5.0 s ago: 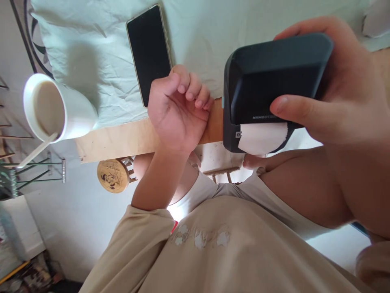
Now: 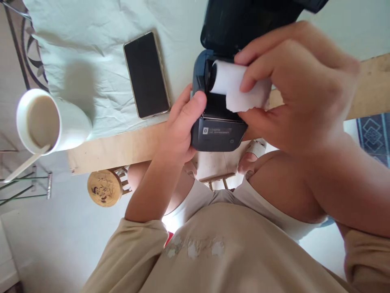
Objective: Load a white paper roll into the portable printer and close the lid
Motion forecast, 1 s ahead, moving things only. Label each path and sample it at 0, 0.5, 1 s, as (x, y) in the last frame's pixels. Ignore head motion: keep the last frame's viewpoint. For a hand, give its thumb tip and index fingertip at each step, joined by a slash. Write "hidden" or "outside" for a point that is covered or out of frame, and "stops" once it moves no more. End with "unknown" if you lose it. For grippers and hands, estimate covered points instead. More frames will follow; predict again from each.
thin white paper roll with wide black core: (238, 81) (225, 102) (222, 134)
left hand: (198, 87)/(218, 84) (216, 121)/(209, 77) (208, 123)/(197, 66)
right hand: (250, 96)/(239, 92) (240, 124)/(242, 114) unknown

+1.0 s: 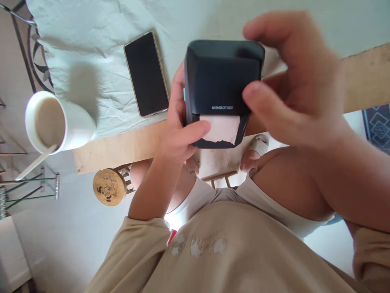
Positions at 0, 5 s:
dark portable printer: (222, 94) (219, 102)
thin white paper roll with wide black core: (221, 129) (360, 12)
left hand: (206, 118)/(194, 61) (188, 92)/(206, 86)

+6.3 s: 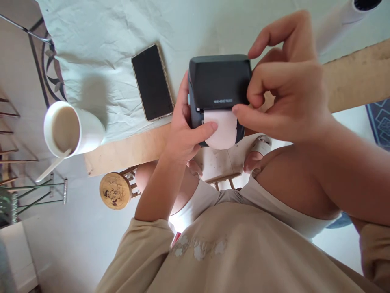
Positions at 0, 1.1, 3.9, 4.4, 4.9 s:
white paper roll with narrow core: (221, 129) (223, 134) (285, 59) stops
thin white paper roll with wide black core: (344, 21) (344, 21) (344, 21) (276, 54) (235, 74)
left hand: (217, 124)/(197, 71) (197, 98)/(208, 83) (201, 91)/(211, 85) stops

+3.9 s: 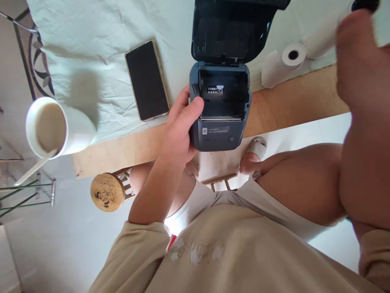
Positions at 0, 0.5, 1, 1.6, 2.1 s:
thin white paper roll with wide black core: (332, 31) (254, 67) (232, 78) (221, 107) (223, 129)
left hand: (197, 92)/(208, 86) (199, 89)/(208, 89) (200, 92)/(207, 87) (213, 113)/(208, 94) (216, 122)/(208, 98)

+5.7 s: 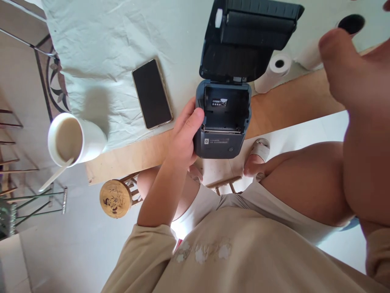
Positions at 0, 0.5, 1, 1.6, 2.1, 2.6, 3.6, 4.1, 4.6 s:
dark portable printer: (223, 117) (223, 117) (220, 119) (220, 119) (218, 115) (223, 113) (219, 104) (217, 110) (218, 111)
white paper roll with narrow core: (274, 71) (278, 62) (235, 102) (234, 98) (221, 120) (225, 119) (227, 133) (219, 141) (221, 140)
left hand: (197, 104)/(213, 99) (198, 105)/(213, 99) (199, 104)/(212, 101) (199, 109)/(210, 106) (211, 120)/(207, 89) (222, 139)/(200, 82) (221, 147)/(195, 76) (197, 107)/(208, 93) (182, 99)/(206, 95)
right hand: (317, 51)/outside (267, 83)/(280, 22) (238, 106)/(233, 96) (244, 109)/(241, 107) (226, 147)/(228, 140) unknown

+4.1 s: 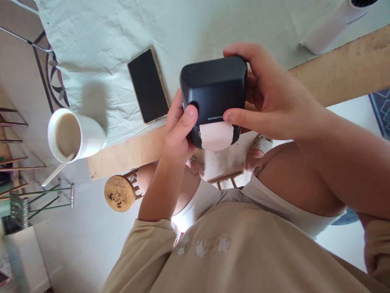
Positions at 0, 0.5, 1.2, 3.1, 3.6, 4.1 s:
white paper roll with narrow core: (216, 134) (218, 133) (217, 106) (271, 64) (271, 64) hidden
thin white paper roll with wide black core: (336, 24) (336, 24) (336, 24) (336, 24) (287, 48) (221, 80)
left hand: (191, 97)/(204, 82) (177, 89)/(202, 85) (189, 88)/(204, 81) (189, 88)/(200, 82) (191, 87)/(204, 84) (191, 91)/(202, 83)
right hand: (225, 120)/(222, 58) (237, 102)/(223, 53) (263, 66)/(267, 35) unknown

